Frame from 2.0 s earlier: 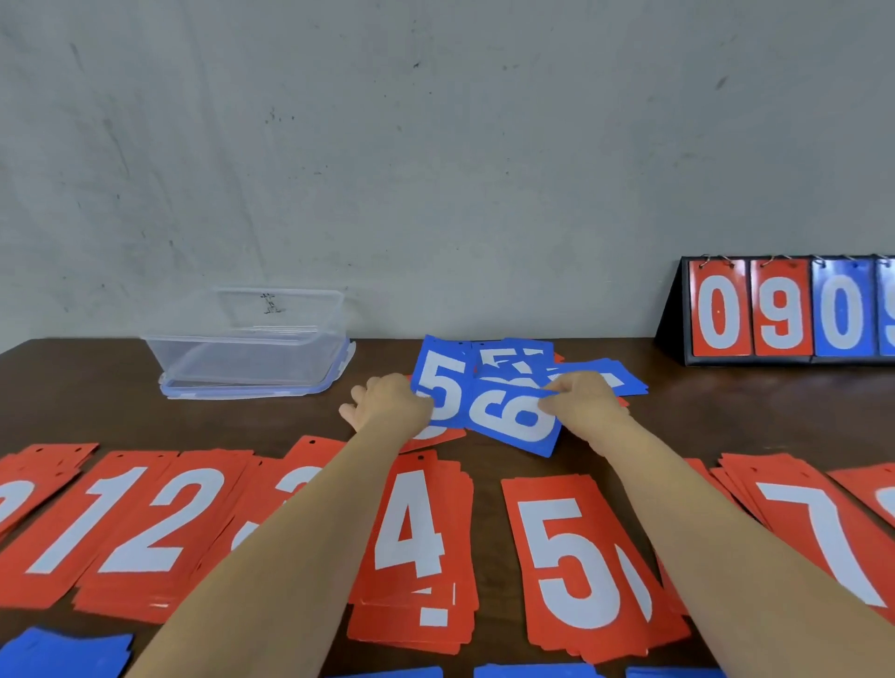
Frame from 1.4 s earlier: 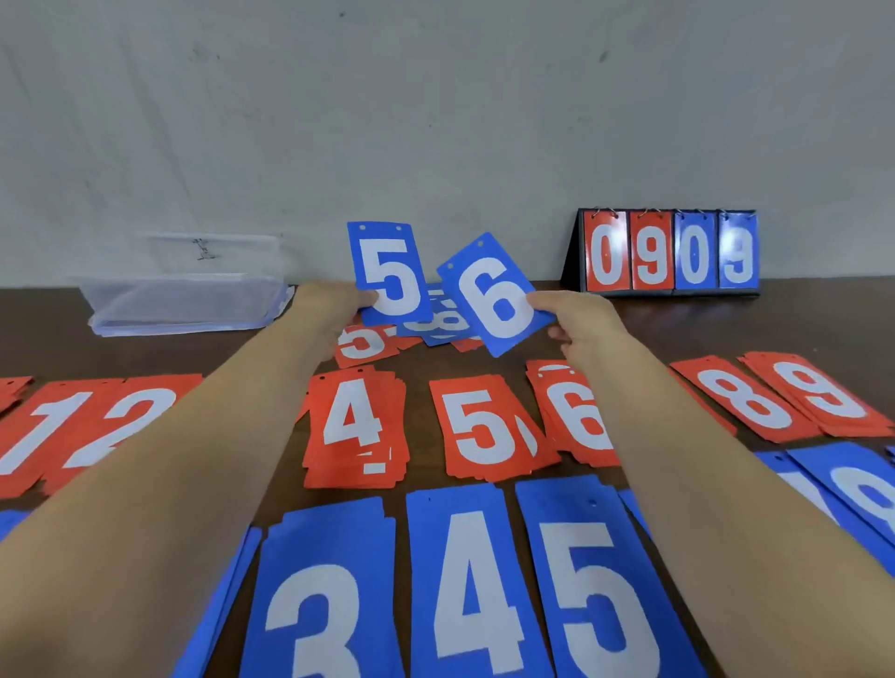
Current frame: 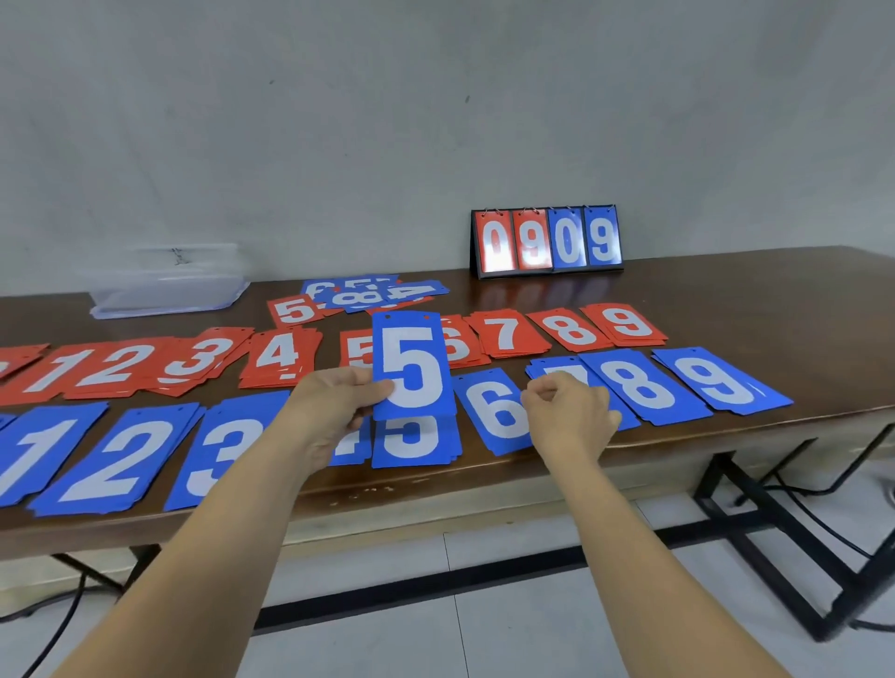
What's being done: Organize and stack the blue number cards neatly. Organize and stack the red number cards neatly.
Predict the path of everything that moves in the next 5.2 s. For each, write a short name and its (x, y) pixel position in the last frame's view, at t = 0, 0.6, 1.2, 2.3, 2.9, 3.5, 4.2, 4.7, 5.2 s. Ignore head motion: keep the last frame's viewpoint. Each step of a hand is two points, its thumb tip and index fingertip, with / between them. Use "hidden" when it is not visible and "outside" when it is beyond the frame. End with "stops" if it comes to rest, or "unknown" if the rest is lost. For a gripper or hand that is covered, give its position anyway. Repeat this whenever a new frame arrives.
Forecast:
blue number 5 card: (411, 366) (417, 410) (426, 422) stops
blue number 4 card: (415, 291) (415, 291) (415, 291) (406, 292) (408, 266) (335, 278) (328, 285) (341, 284) (342, 279)
blue number 4 card: hidden hidden hidden hidden (428, 284) (408, 290) stops
left hand: (396, 379)/(389, 380) (397, 404)/(377, 392) (398, 405)/(377, 377) (357, 298)/(349, 285) (364, 275)/(351, 269) (336, 277)/(330, 281) (330, 281)/(321, 286) (341, 283)/(334, 285) (343, 277)/(338, 279)
right hand: (532, 383)/(534, 383) (466, 382)/(469, 368) (477, 375)/(475, 359) (404, 288)/(443, 284) (423, 255)/(433, 244) (411, 293)/(454, 286) (415, 299)/(443, 287) (417, 301)/(446, 285) (424, 300)/(446, 279)

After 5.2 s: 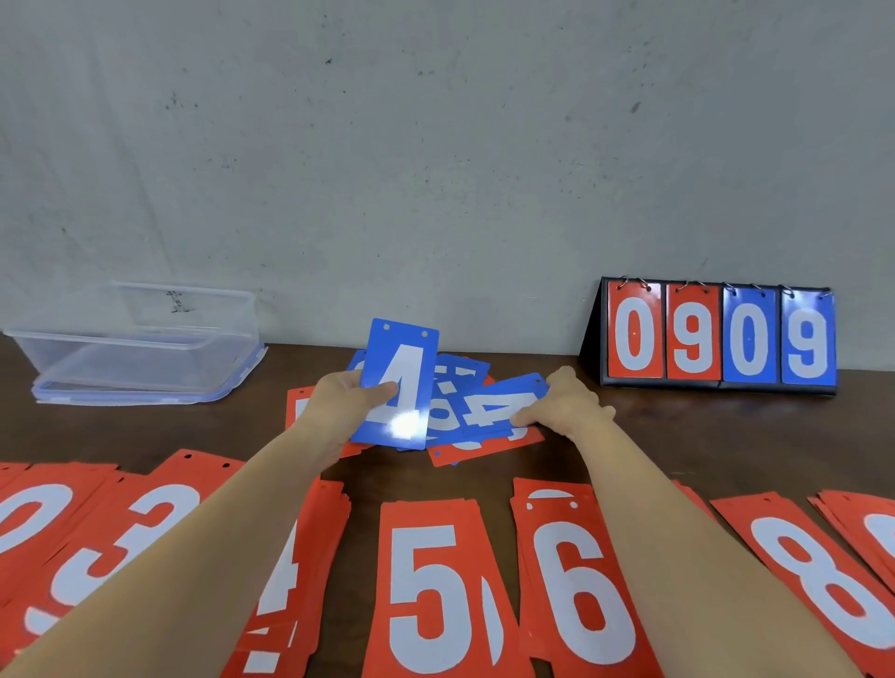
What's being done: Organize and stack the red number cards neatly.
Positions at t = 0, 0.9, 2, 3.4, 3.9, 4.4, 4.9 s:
blue number 4 card: (397, 384) (381, 375) (318, 387) (355, 397) (381, 405) (353, 402) (304, 499)
blue number 4 card: (499, 405) (398, 378) hidden hidden hidden hidden hidden
blue number 8 card: (442, 415) (442, 415) (475, 351) (463, 421) (446, 389) (431, 375) (509, 471)
left hand: (398, 381)/(391, 381) (376, 366)/(376, 369) (319, 381)/(316, 376) (349, 383)/(340, 385) (376, 396)/(377, 392) (349, 392)/(341, 392) (313, 470)/(307, 461)
right hand: (517, 419)/(553, 383) (435, 338)/(449, 348) (520, 355)/(521, 351) (485, 392)/(495, 363) (446, 335)/(462, 316) (460, 369)/(460, 371) (555, 448)/(553, 442)

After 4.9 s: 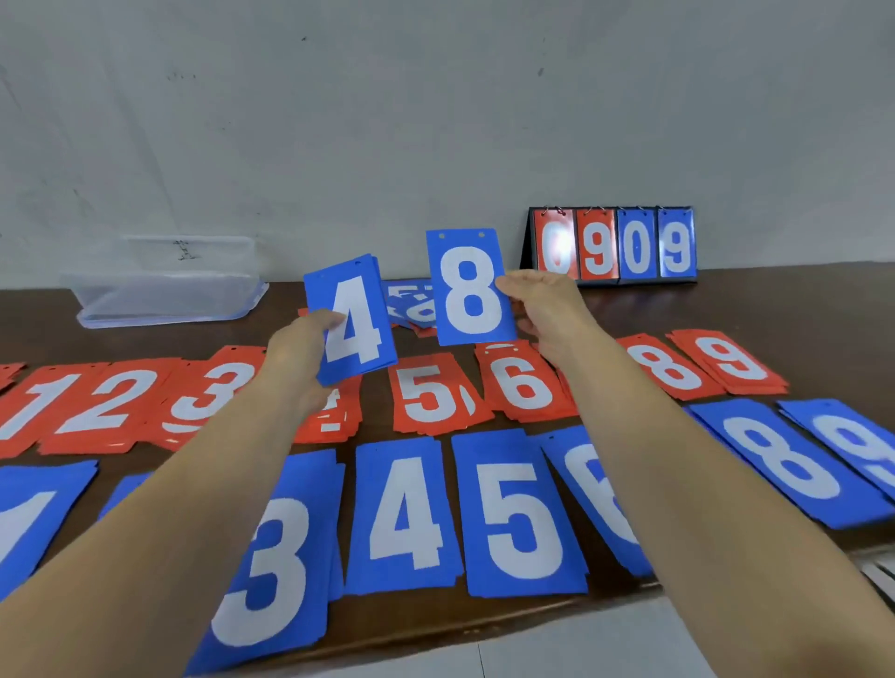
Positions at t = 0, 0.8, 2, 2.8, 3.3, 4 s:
blue number 4 card: (348, 320) (533, 383) (583, 401) (370, 427) (390, 473) (407, 489)
blue number 8 card: (468, 287) (749, 364) (758, 446) stops
left hand: (347, 313)/(339, 316) (558, 397)/(551, 395) (652, 419)/(626, 413) (390, 447)/(375, 448) (375, 481)/(356, 469) (354, 486)/(329, 457)
right hand: (495, 280)/(495, 283) (799, 367)/(793, 373) (773, 401)/(767, 410) (556, 382)/(547, 381) (528, 398)/(518, 399) (540, 411)/(533, 420)

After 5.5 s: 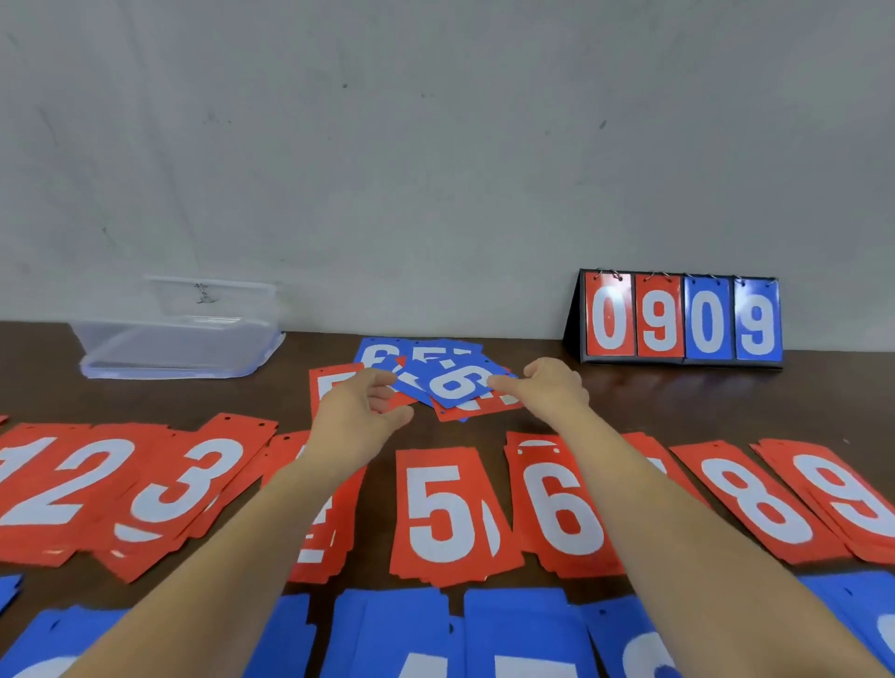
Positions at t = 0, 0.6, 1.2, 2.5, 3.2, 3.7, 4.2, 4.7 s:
blue number 6 card: (460, 382) (472, 373) (377, 329) (380, 352) (428, 369) (461, 460) (390, 465) (449, 511)
red number 3 card: (480, 405) (480, 405) (480, 405) (497, 331) (383, 366) (165, 441) (193, 472) (177, 498)
left hand: (407, 408)/(393, 376) (395, 403)/(381, 373) (381, 337)/(369, 338) (372, 350)/(365, 357) (408, 373)/(402, 377) (141, 453)/(140, 432) (152, 468)/(131, 449) (150, 479)/(132, 427)
right hand: (487, 375)/(520, 390) (497, 374)/(515, 362) (448, 319)/(473, 337) (514, 335)/(515, 329) (447, 363)/(457, 376) (476, 432)/(488, 425) (412, 421)/(433, 434) (476, 460)/(485, 461)

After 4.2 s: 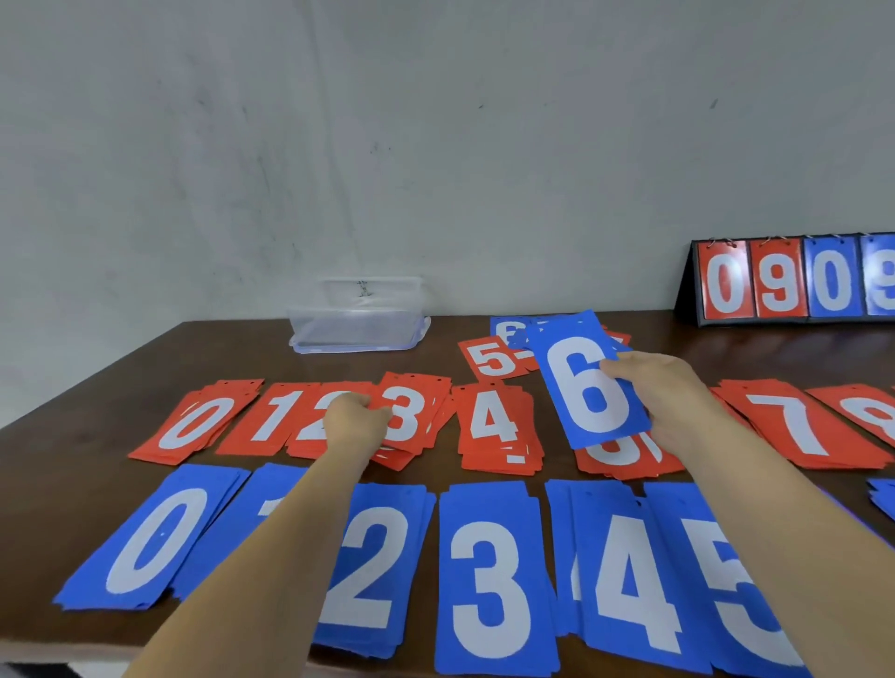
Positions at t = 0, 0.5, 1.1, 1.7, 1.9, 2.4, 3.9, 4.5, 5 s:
blue number 6 card: (587, 382) (652, 403) outside (893, 589) outside outside hidden hidden hidden
blue number 1 card: (558, 348) (558, 348) (558, 348) (558, 348) (558, 348) (558, 348) (532, 330) (501, 338) (492, 334)
blue number 1 card: hidden hidden (602, 343) (602, 343) (602, 343) (602, 343) (602, 343) (602, 346) (659, 313)
left hand: (385, 405)/(363, 394) (395, 407)/(373, 374) (652, 434)/(623, 386) (672, 463)/(637, 415) (670, 464)/(636, 417) (637, 401)/(610, 352) (534, 320)/(529, 330) (509, 327)/(501, 331) (501, 322)/(497, 330)
right hand: (589, 357)/(608, 366) (655, 376)/(659, 379) outside (882, 538)/outside (892, 530)/outside (781, 395)/(791, 372) (595, 303)/(599, 303) (603, 359)/(637, 340) (680, 311)/(684, 312)

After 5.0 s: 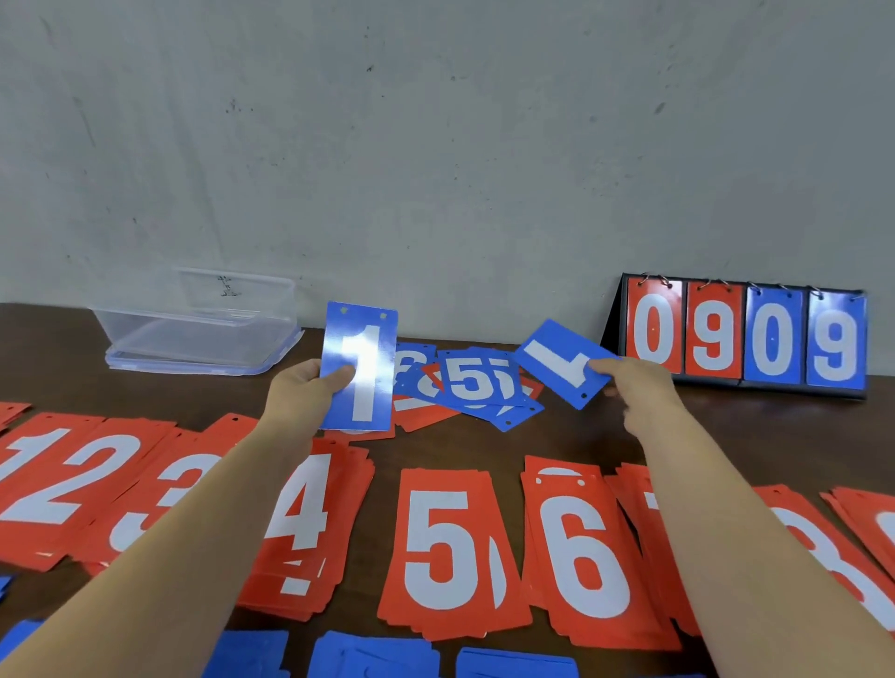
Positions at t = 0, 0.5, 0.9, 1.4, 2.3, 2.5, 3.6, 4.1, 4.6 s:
blue number 1 card: (358, 368) (424, 382) (340, 374) (346, 383) (364, 369) (362, 368) (348, 371) (339, 370) (342, 376)
blue number 1 card: (565, 363) (470, 375) (354, 331) (357, 336) hidden hidden hidden hidden hidden
blue number 5 card: (468, 379) (468, 379) (468, 379) (488, 375) (532, 365) (546, 365) (404, 355) (401, 360) (390, 357)
blue number 5 card: hidden hidden hidden hidden (508, 381) (508, 381) (508, 381) (510, 385) (504, 340)
left hand: (353, 361)/(350, 369) (418, 380)/(422, 368) (335, 373)/(335, 357) (340, 380)/(332, 371) (357, 365)/(346, 373) (354, 362)/(343, 370) (382, 380)/(369, 366) (373, 381)/(360, 366) (372, 376)/(359, 362)
right hand: (588, 364)/(596, 365) (447, 342)/(449, 349) (466, 363)/(513, 379) (491, 393)/(527, 381) (552, 376)/(561, 389) (573, 369)/(578, 382) (432, 383)/(436, 381) (505, 400)/(552, 384) (533, 351)/(529, 358)

